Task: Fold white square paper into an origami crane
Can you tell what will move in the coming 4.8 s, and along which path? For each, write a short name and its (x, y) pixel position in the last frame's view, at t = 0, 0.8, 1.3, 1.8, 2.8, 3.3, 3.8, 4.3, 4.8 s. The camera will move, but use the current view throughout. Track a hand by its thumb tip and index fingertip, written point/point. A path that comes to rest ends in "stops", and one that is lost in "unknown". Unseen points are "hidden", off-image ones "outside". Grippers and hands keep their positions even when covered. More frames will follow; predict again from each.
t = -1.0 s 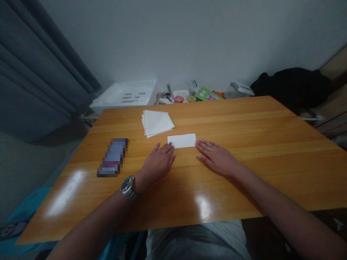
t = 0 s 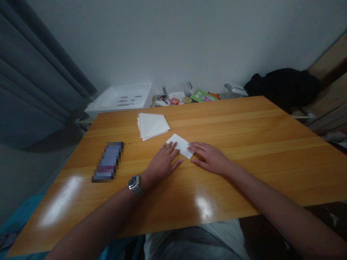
left hand: (182, 162)/(181, 152) (183, 161)/(182, 152) (183, 163)/(184, 153) (178, 150)/(177, 151) (183, 165)/(184, 151) (182, 164)/(183, 153) (182, 163)/(182, 155) (179, 156)/(179, 156) (179, 157)/(177, 158)
right hand: (194, 161)/(187, 150) (194, 161)/(186, 152) (195, 156)/(190, 156) (196, 147)/(195, 144) (192, 149)/(189, 142) (194, 161)/(189, 157) (192, 157)/(189, 159) (190, 156)/(189, 154) (190, 149)/(192, 151)

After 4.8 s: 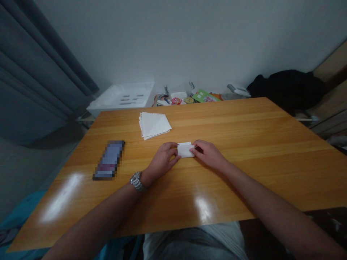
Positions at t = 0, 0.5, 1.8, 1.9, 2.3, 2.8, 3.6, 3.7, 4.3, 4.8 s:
folded white paper: (185, 149) (185, 150) (185, 153) (184, 152) (187, 153) (187, 153) (187, 154) (188, 154) (187, 155) (188, 160)
left hand: (180, 157)/(178, 158) (180, 153)/(180, 142) (178, 151)/(179, 146) (178, 151)/(179, 146) (179, 150)/(179, 147) (179, 150)/(179, 147) (180, 150)/(178, 148) (180, 150)/(178, 148) (180, 149)/(178, 150) (183, 152)/(181, 152)
right hand: (191, 149)/(193, 151) (189, 149)/(190, 150) (190, 152)/(187, 143) (189, 150)/(188, 143) (188, 149)/(191, 150) (188, 148)/(191, 150) (189, 149)/(191, 152) (189, 149)/(191, 151) (189, 150)/(190, 152) (188, 153)/(188, 155)

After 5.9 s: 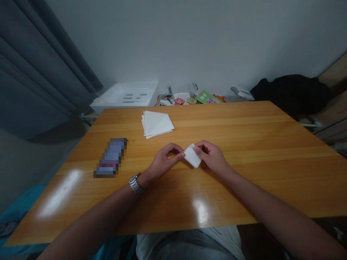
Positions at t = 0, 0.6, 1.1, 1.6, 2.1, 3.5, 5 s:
left hand: (184, 155)/(182, 154) (184, 152)/(180, 152) (182, 148)/(177, 146) (183, 150)/(183, 151) (183, 153)/(182, 154) (182, 149)/(181, 152) (183, 149)/(183, 151)

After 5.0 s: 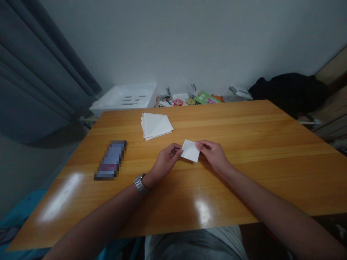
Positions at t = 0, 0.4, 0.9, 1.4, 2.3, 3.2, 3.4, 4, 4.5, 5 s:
folded white paper: (190, 151) (189, 158) (191, 161) (188, 162) (184, 159) (188, 153) stops
left hand: (183, 150)/(183, 152) (182, 153)/(182, 157) (185, 155)/(184, 157) (183, 155)/(182, 157) (181, 151)/(180, 154) (183, 160)/(185, 149) (184, 160)/(185, 149) (184, 159)/(184, 149) (181, 156)/(183, 146) (182, 157)/(184, 146)
right hand: (195, 144)/(193, 145) (192, 151)/(190, 150) (192, 151)/(191, 154) (190, 153)/(186, 156) (190, 154)/(188, 157) (190, 152)/(186, 145) (188, 157)/(185, 144) (192, 157)/(191, 143) (192, 157)/(189, 143) (192, 153)/(190, 144)

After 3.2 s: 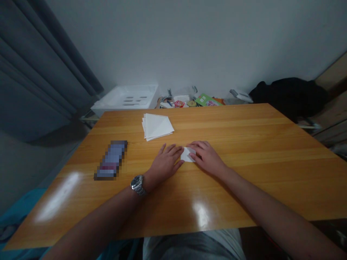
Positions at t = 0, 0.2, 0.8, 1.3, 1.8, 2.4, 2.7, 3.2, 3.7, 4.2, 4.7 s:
left hand: (183, 162)/(185, 150) (184, 162)/(185, 150) (184, 160)/(185, 150) (181, 158)/(184, 147) (182, 158)/(184, 148) (182, 159)/(184, 150) (182, 159)/(185, 149) (184, 161)/(184, 154) (179, 157)/(182, 152) stops
right hand: (191, 154)/(187, 146) (188, 158)/(185, 146) (192, 159)/(192, 145) (192, 158)/(190, 145) (193, 154)/(191, 145) (194, 153)/(191, 149) (193, 153)/(193, 153) (195, 152)/(193, 153) (194, 156)/(192, 156) (189, 170)/(187, 164) (191, 163)/(188, 157)

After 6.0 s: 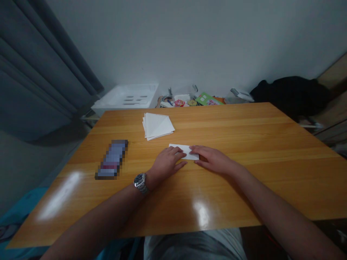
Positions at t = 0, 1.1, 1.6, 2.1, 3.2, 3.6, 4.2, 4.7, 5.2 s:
left hand: (186, 162)/(186, 156) (186, 161)/(186, 156) (189, 171)/(191, 162) (189, 171)/(192, 163) (189, 170)/(193, 161) (189, 170)/(193, 161) stops
right hand: (197, 161)/(189, 152) (197, 155)/(193, 154) (199, 150)/(196, 150) (196, 150)/(196, 149) stops

